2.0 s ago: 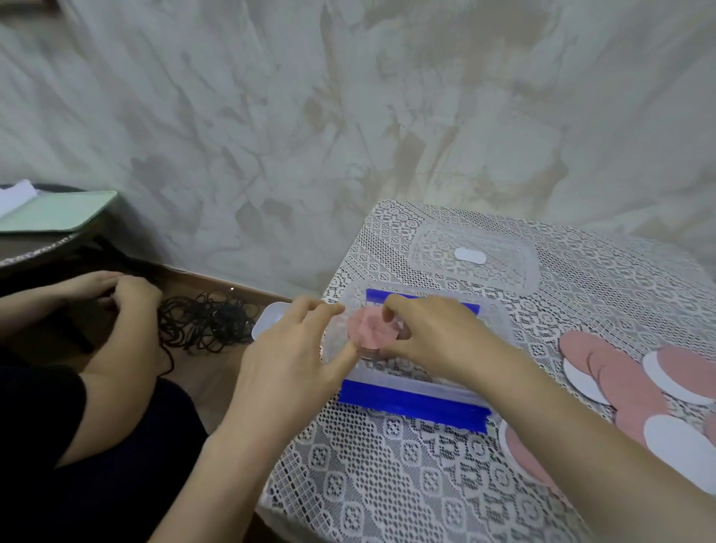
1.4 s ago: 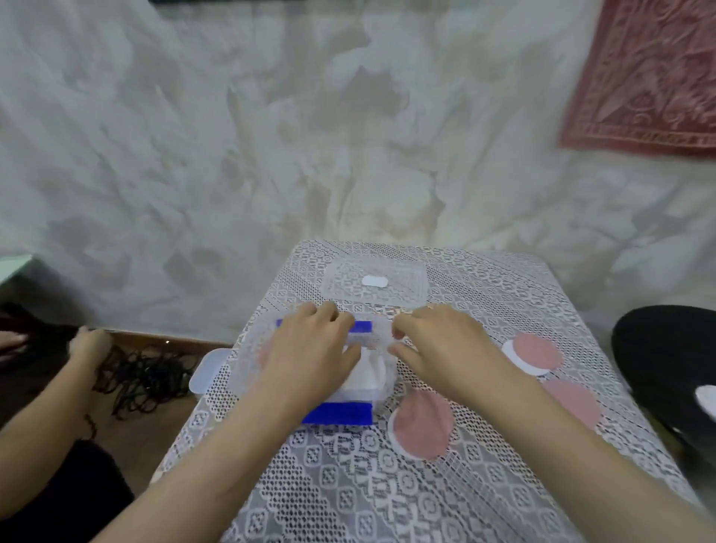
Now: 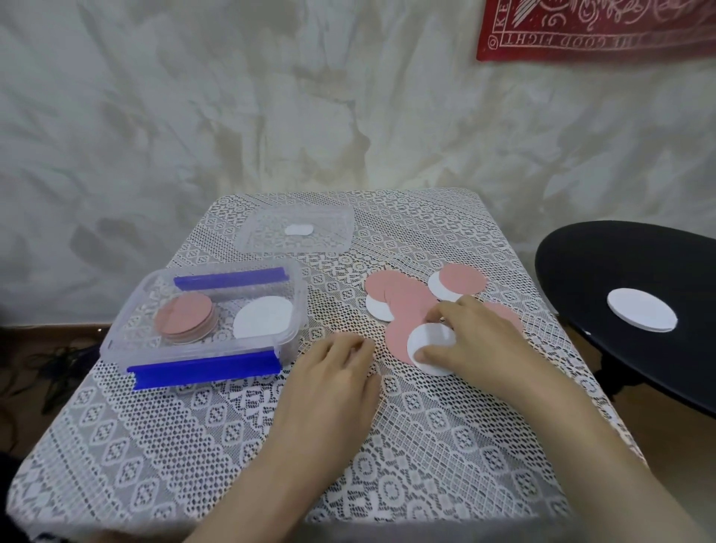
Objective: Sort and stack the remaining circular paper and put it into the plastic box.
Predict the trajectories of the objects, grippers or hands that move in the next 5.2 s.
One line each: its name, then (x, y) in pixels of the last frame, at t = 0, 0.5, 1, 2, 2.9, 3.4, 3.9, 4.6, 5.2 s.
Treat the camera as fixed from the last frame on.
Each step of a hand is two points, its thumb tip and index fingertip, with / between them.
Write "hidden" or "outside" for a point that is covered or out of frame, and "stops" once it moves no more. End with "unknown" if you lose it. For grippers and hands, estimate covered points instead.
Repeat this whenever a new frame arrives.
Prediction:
white paper circle: (432, 347) (440, 351) (402, 367) (308, 398) (287, 403) (291, 402) (308, 398) hidden hidden
pink paper circle: (401, 339) (401, 339) (401, 339) (359, 347) (309, 396) (311, 396) (325, 393) hidden hidden
pink paper circle: (348, 358) (348, 358) (348, 358) (348, 358) (344, 361) (346, 361) (393, 321) (344, 380) (317, 380)
left hand: (377, 370)/(373, 354) (377, 364)/(377, 357) (365, 366)/(377, 353) (306, 374)/(308, 390) (289, 380)/(310, 375) (294, 378)/(313, 375) (307, 375)/(323, 377) (329, 375)/(342, 355) (308, 384)/(324, 353)
right hand: (413, 350)/(423, 321) (435, 330)/(438, 327) (408, 334)/(407, 342) (358, 342)/(372, 330) (332, 369)/(334, 337) (336, 376)/(337, 343) (389, 319)/(388, 305) (348, 366)/(351, 359) (337, 376)/(338, 379)

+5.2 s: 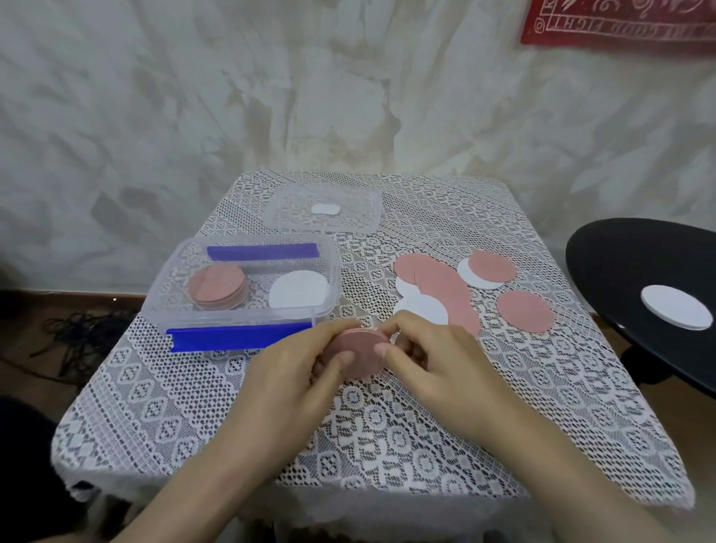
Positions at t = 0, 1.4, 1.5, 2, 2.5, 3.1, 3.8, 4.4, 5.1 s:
pink paper circle: (357, 353) (213, 279) (212, 272) (205, 280) (210, 281) (218, 279) stops
left hand: (348, 356)/(364, 327) (189, 279)/(191, 252) (181, 279)/(174, 247) (181, 285)/(156, 243) (180, 290)/(157, 244) (214, 275)/(209, 250) (410, 281)/(408, 250) (425, 318)/(405, 286) (420, 313)/(411, 295)
right hand: (377, 349)/(377, 353) (238, 267)/(231, 264) (231, 258)/(226, 257) (208, 280)/(224, 273) (220, 298)/(222, 269) (251, 264)/(263, 250) (435, 271)/(435, 251) (427, 310)/(437, 296) (429, 302)/(428, 308)

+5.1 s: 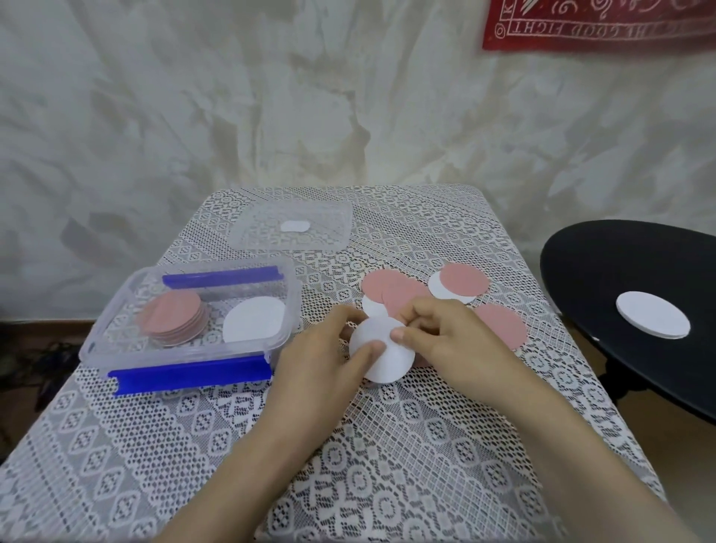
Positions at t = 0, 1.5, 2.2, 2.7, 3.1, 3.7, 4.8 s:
pink paper circle: (421, 354) (379, 363) (365, 357) (361, 347) (369, 363) hidden hidden
pink paper circle: (409, 301) (409, 301) (412, 310) (407, 312) (385, 334) (371, 350) (355, 333)
left hand: (381, 339)/(371, 319) (368, 344)/(378, 341) (352, 340)/(363, 339) (342, 332)/(358, 338) (357, 332)/(376, 332) (366, 349)/(375, 331) (352, 338)/(350, 341)
right hand: (390, 327)/(391, 332) (379, 352)/(386, 352) (418, 305)/(432, 305) (415, 306)/(412, 317) (390, 331)/(406, 333) (383, 342)/(386, 340) (375, 334)/(368, 333)

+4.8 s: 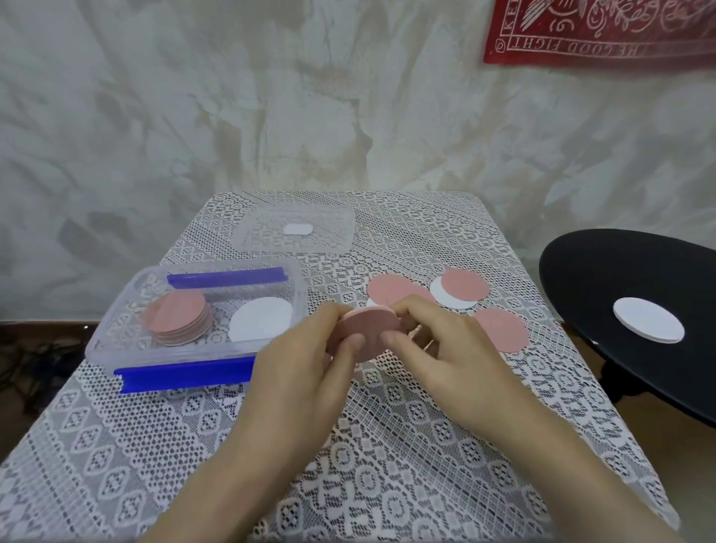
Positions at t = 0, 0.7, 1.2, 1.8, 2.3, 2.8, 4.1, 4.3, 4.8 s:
pink paper circle: (365, 333) (173, 309) (157, 312) (159, 310) (163, 306) hidden (179, 307) stops
pink paper circle: (464, 284) (464, 284) (464, 284) (464, 284) (464, 284) (464, 284) (462, 281) (458, 282) (437, 319)
left hand: (362, 338)/(360, 340) (179, 309)/(182, 293) (124, 314)/(115, 273) (130, 312)/(109, 269) (130, 310)/(117, 269) (185, 291)/(179, 270) (406, 350)/(395, 329) (399, 348)/(392, 326) (391, 362)/(381, 347)
right hand: (384, 334)/(377, 333) (217, 302)/(210, 294) (180, 296)/(180, 286) (173, 341)/(186, 303) (166, 328)/(185, 297) (233, 282)/(252, 261) (456, 300)/(455, 291) (454, 299)/(446, 288) (443, 322)/(440, 307)

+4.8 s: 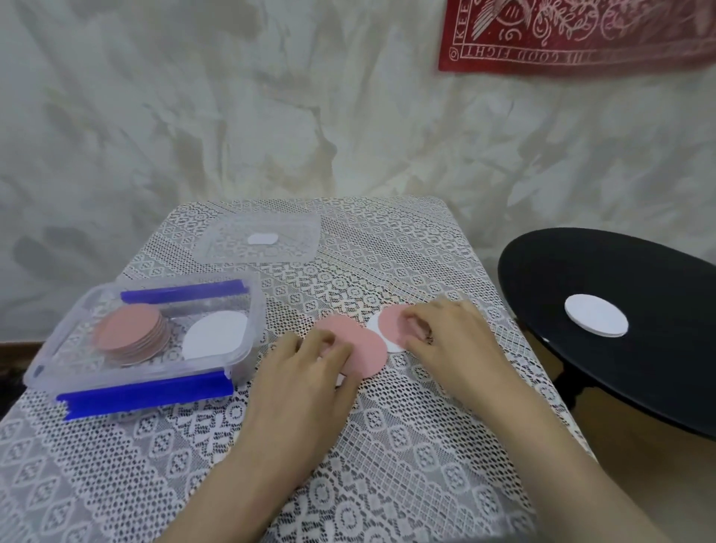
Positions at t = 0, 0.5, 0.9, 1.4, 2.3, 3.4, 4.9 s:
pink paper circle: (401, 324) (408, 321) (365, 366) (341, 359) hidden hidden hidden
white paper circle: (381, 333) (381, 333) (381, 333) (392, 324) (354, 362) (340, 355) hidden
pink paper circle: (469, 328) (469, 328) (469, 328) (469, 328) (469, 328) (373, 354) (223, 361)
left hand: (350, 370)/(341, 356) (348, 365)/(344, 340) (364, 348)/(360, 356) (335, 341)/(338, 350) (342, 353)/(356, 345) (338, 339)/(362, 333) (208, 361)/(211, 353)
right hand: (402, 328)/(400, 313) (414, 303)/(424, 307) (380, 342)/(379, 351) (390, 330)/(398, 300) (385, 340)/(375, 335) (369, 331)/(369, 333) (237, 361)/(226, 356)

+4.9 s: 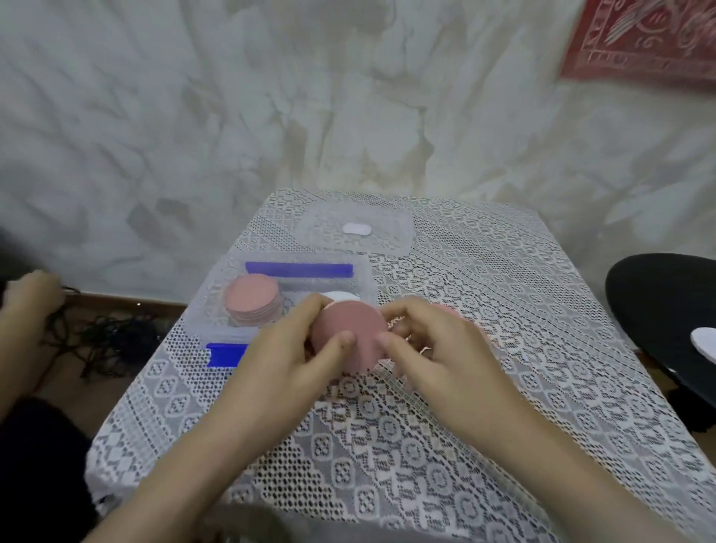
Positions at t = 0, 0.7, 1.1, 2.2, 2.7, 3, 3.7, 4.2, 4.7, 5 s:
pink paper circle: (466, 338) (466, 338) (466, 338) (466, 338) (466, 338) (463, 343) (447, 364) (423, 370) (425, 370) (431, 384)
pink paper circle: (435, 316) (435, 316) (435, 316) (435, 316) (435, 316) (435, 316) (435, 316) (444, 323) (472, 325) (451, 369)
pink paper circle: (349, 336) (239, 292) (237, 292) (255, 289) stops
left hand: (352, 333)/(352, 326) (224, 300)/(208, 265) (216, 299)/(202, 260) (257, 291)/(246, 280) (447, 296)/(426, 288) (468, 333)/(449, 324) (449, 351)/(441, 361) (422, 345)/(421, 355) (415, 346)/(421, 362) (436, 348)/(453, 349)
right hand: (377, 337)/(369, 331) (262, 279)/(257, 265) (236, 314)/(254, 287) (293, 274)/(303, 267) (472, 297)/(473, 283) (475, 338)/(477, 334) (470, 332)/(472, 349) (438, 330)/(460, 310) (486, 317)/(488, 339) (463, 356)/(458, 368)

